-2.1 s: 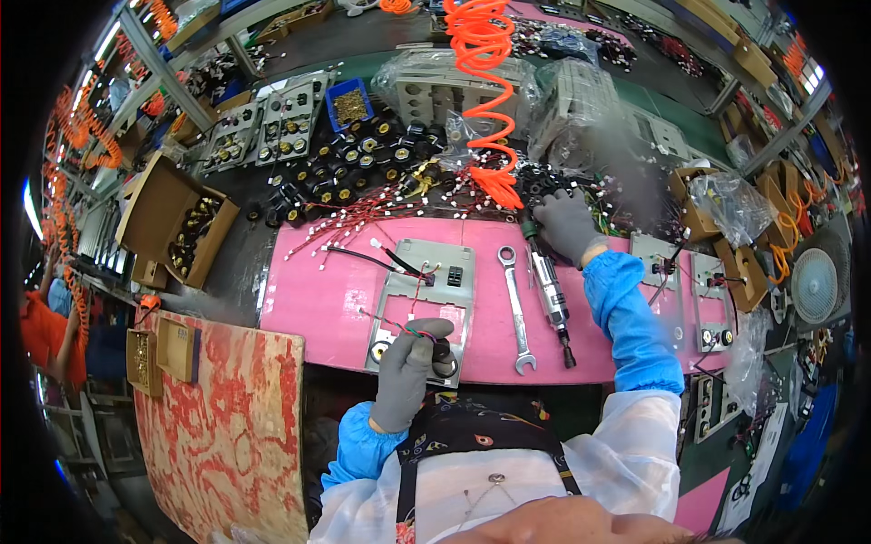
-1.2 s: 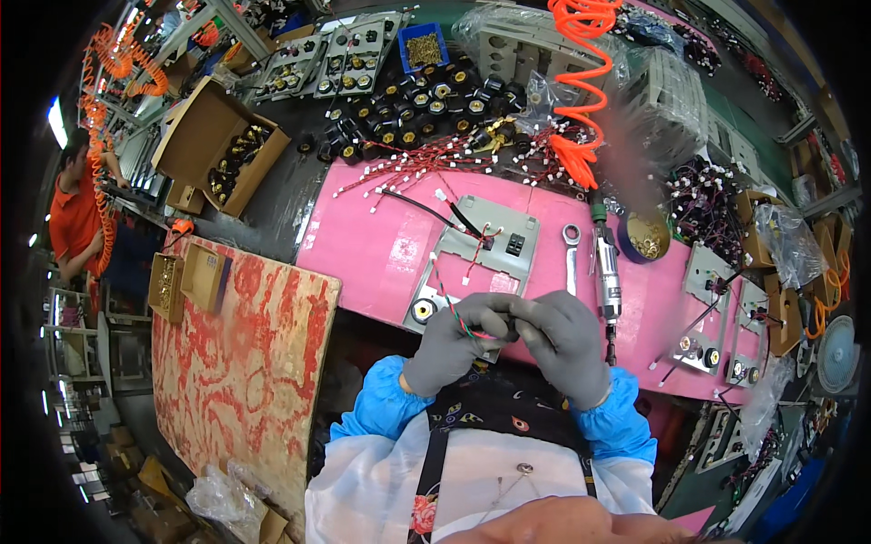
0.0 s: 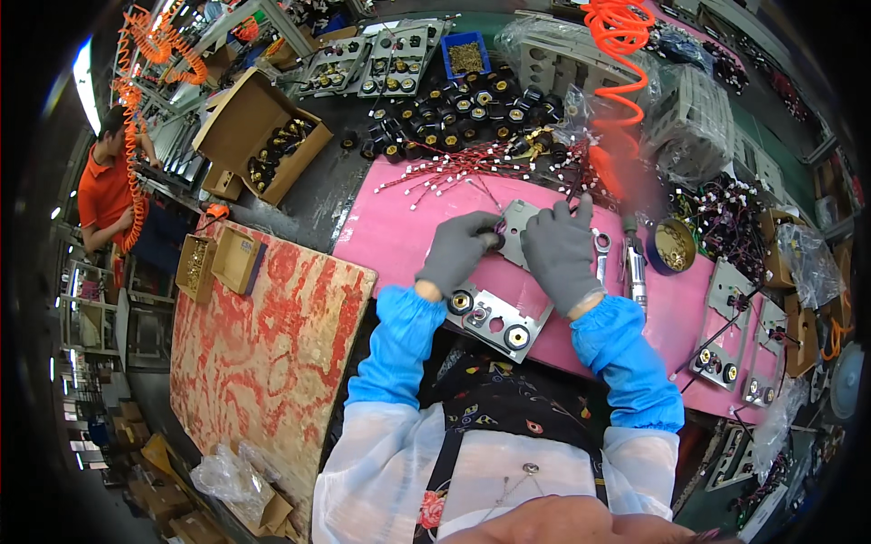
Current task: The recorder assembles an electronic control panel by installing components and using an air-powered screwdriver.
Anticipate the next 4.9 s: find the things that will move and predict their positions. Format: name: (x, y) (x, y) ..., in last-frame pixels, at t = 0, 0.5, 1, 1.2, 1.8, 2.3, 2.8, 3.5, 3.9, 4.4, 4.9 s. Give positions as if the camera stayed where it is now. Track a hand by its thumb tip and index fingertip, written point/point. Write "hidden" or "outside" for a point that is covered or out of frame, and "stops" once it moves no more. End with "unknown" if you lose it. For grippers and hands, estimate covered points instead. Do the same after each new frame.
grey metal control panel: (510, 282) (527, 279) (506, 253) (494, 244) (449, 285) (449, 287) (471, 277) (475, 271) (486, 256) (474, 263) (470, 261)
black potentiometer with wires: (494, 239) (510, 229) (475, 200) (464, 185) hidden hidden hidden hidden hidden hidden hidden
left hand: (494, 240)/(498, 224) (510, 229)/(508, 220) (477, 215)/(481, 198) (475, 216)/(470, 177) (464, 270)/(457, 239) (454, 272)/(447, 241) (471, 251)/(459, 222) (469, 256)/(457, 229) (467, 257)/(455, 231) (468, 257)/(457, 231) (466, 251)/(455, 222)
right hand: (536, 232)/(539, 227) (562, 296)/(582, 277) (515, 285)/(517, 253) (496, 305)/(513, 246) (486, 346)/(488, 291) (619, 219)/(616, 214) (620, 201)/(618, 194) (518, 202)/(505, 185) (503, 206)/(492, 183) (472, 239)/(456, 231) (483, 226)/(469, 215)

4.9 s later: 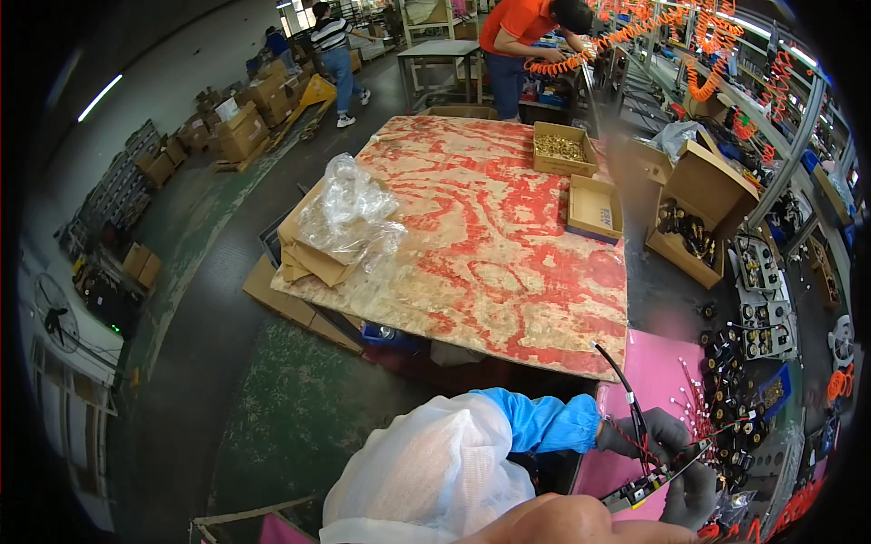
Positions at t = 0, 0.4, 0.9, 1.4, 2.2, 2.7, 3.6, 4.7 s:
grey metal control panel: (656, 479) (657, 478) (658, 480) (658, 480) (645, 479) (641, 483) stops
silver air screwdriver with orange hose: outside outside outside outside outside outside outside (704, 541)
left hand: (664, 474)/(685, 459) (665, 470)/(686, 452) (662, 474)/(686, 457) (663, 475)/(686, 458) (655, 465)/(674, 453) stops
right hand: (678, 478)/(687, 467) (677, 482)/(685, 471) (676, 483)/(687, 474) (685, 476)/(693, 467) (681, 471)/(695, 459) (684, 467)/(703, 457) outside (723, 542)/(728, 538)

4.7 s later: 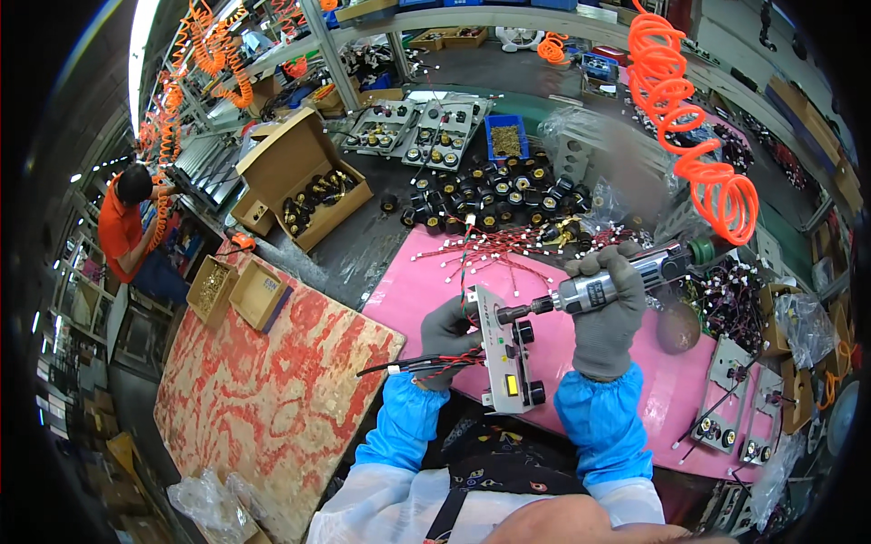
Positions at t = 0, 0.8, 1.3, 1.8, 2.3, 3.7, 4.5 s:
grey metal control panel: (505, 354) (463, 338) (545, 361) (560, 368) (555, 369) (538, 365) (555, 366)
silver air screwdriver with orange hose: (606, 286) (654, 362) (634, 359) (642, 365) (644, 374) stops
left hand: (494, 335)/(490, 305) (489, 370)/(467, 343) (502, 332)/(516, 350) (570, 351)/(587, 323) (581, 343)/(581, 332) (506, 351)/(499, 331) (529, 350)/(528, 325)
right hand: (619, 259)/(621, 246) (645, 350)/(649, 346) (621, 372)/(652, 350) (627, 385)/(655, 359) (696, 390)/(707, 381) (695, 322)/(701, 322) (611, 348)/(602, 331)

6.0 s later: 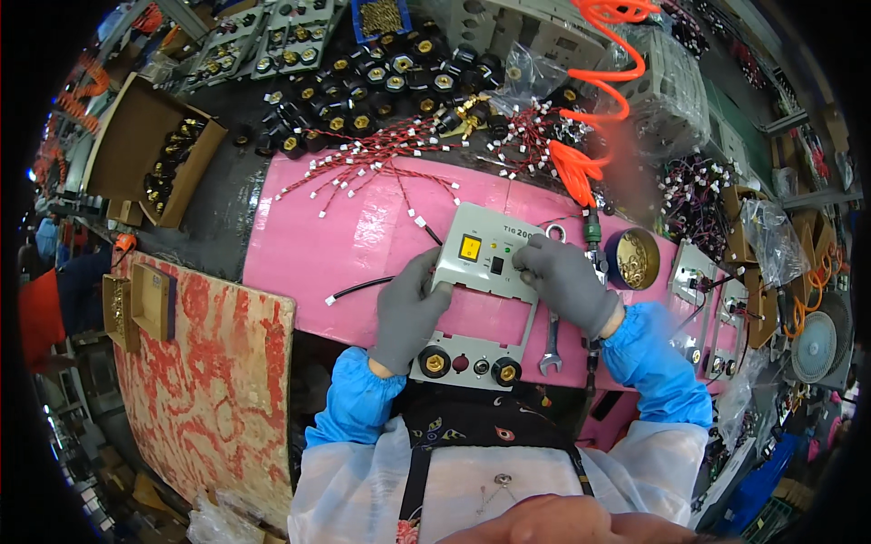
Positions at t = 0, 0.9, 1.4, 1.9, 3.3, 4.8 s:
grey metal control panel: (486, 295) (481, 304) (397, 310) (391, 290) (395, 294) (481, 361)
black knob with yellow cap: (528, 273) (524, 263) (453, 258) (453, 248) (463, 249) (546, 320)
black connector with brass stem: hidden hidden (559, 166) (518, 250) hidden hidden
left hand: (447, 286)/(439, 252) (437, 307)/(439, 263) (376, 311)/(382, 247) (285, 296)/(321, 255) (301, 289)/(317, 341) (382, 328)/(403, 360)
right hand: (528, 275)/(520, 264) (503, 126)/(504, 121) (563, 201)/(539, 161) (519, 265)/(531, 248) (475, 253)/(452, 232) (567, 304)/(514, 272)

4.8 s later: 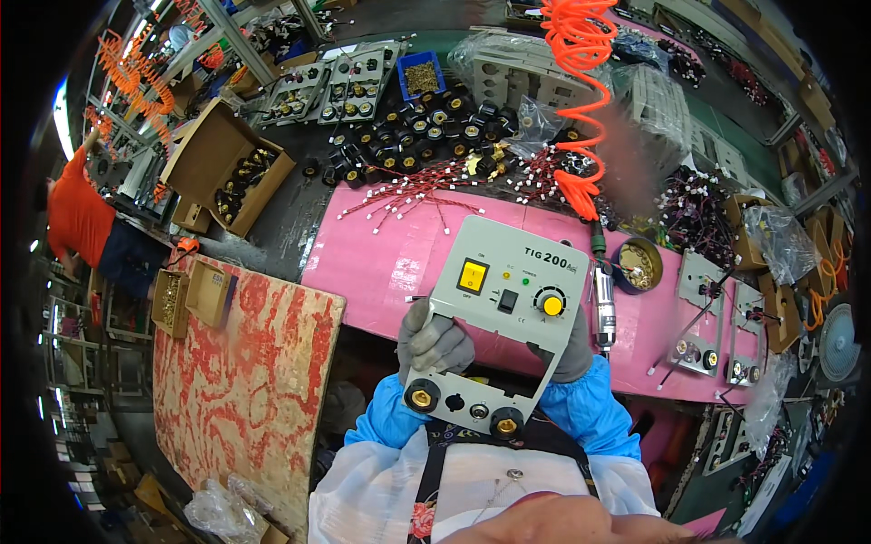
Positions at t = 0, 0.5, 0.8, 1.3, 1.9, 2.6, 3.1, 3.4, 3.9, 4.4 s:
grey metal control panel: (494, 326) (392, 255) (417, 254) (419, 261) stops
black connector with brass stem: hidden (541, 262) (534, 252) (508, 297) (495, 265) (489, 265) (490, 257) (490, 283) (458, 328) (424, 324)
left hand: (418, 300)/(431, 317) (403, 250)/(404, 220) (466, 265)/(466, 235) (521, 307)/(510, 275) (499, 255)/(495, 254) (496, 256)/(489, 255) (501, 249)/(487, 243) (503, 286)/(497, 271) (463, 326)/(467, 310) (419, 322)/(440, 305)
right hand: (569, 290)/(526, 270) (553, 260)/(563, 243) (527, 267)/(538, 246) (527, 278)/(515, 291) (510, 303)/(513, 293) (501, 304)/(509, 297) (520, 300)/(518, 280) (543, 295)/(542, 283) (483, 369)/(479, 351) (449, 352)/(451, 337)

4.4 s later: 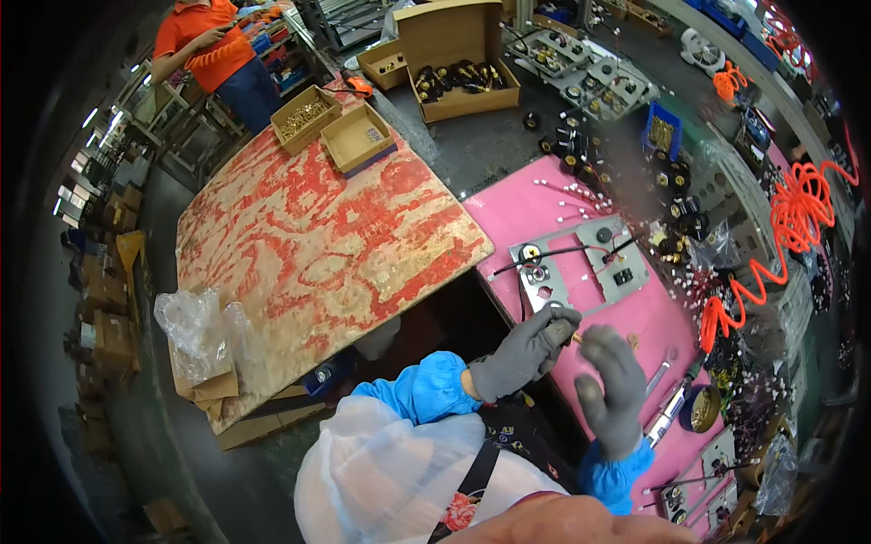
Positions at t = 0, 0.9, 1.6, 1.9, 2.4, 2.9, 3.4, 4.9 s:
grey metal control panel: (578, 272) (578, 272) (576, 270) (562, 291) (556, 311) (548, 320) (547, 322) (598, 271)
black connector with brass stem: (562, 328) (541, 359) (480, 331) (482, 338) (508, 346) (517, 361) (515, 367) hidden
black connector sleeve: hidden hidden (554, 278) (543, 307) (542, 326) (572, 319) (563, 320) (561, 302)
left hand: (568, 324)/(580, 323) (538, 341)/(545, 366) (471, 319)/(485, 333) (475, 324)/(475, 343) (498, 350)/(506, 358) (515, 377)/(526, 362) (511, 381)/(521, 358) (550, 289)/(563, 300)
right hand: (589, 370)/(592, 358) (549, 368)/(555, 337) (551, 283)/(556, 267) (537, 313)/(539, 293) (535, 339)/(537, 314) (565, 337)/(573, 310) (557, 333)/(564, 311) (570, 316)/(571, 293)

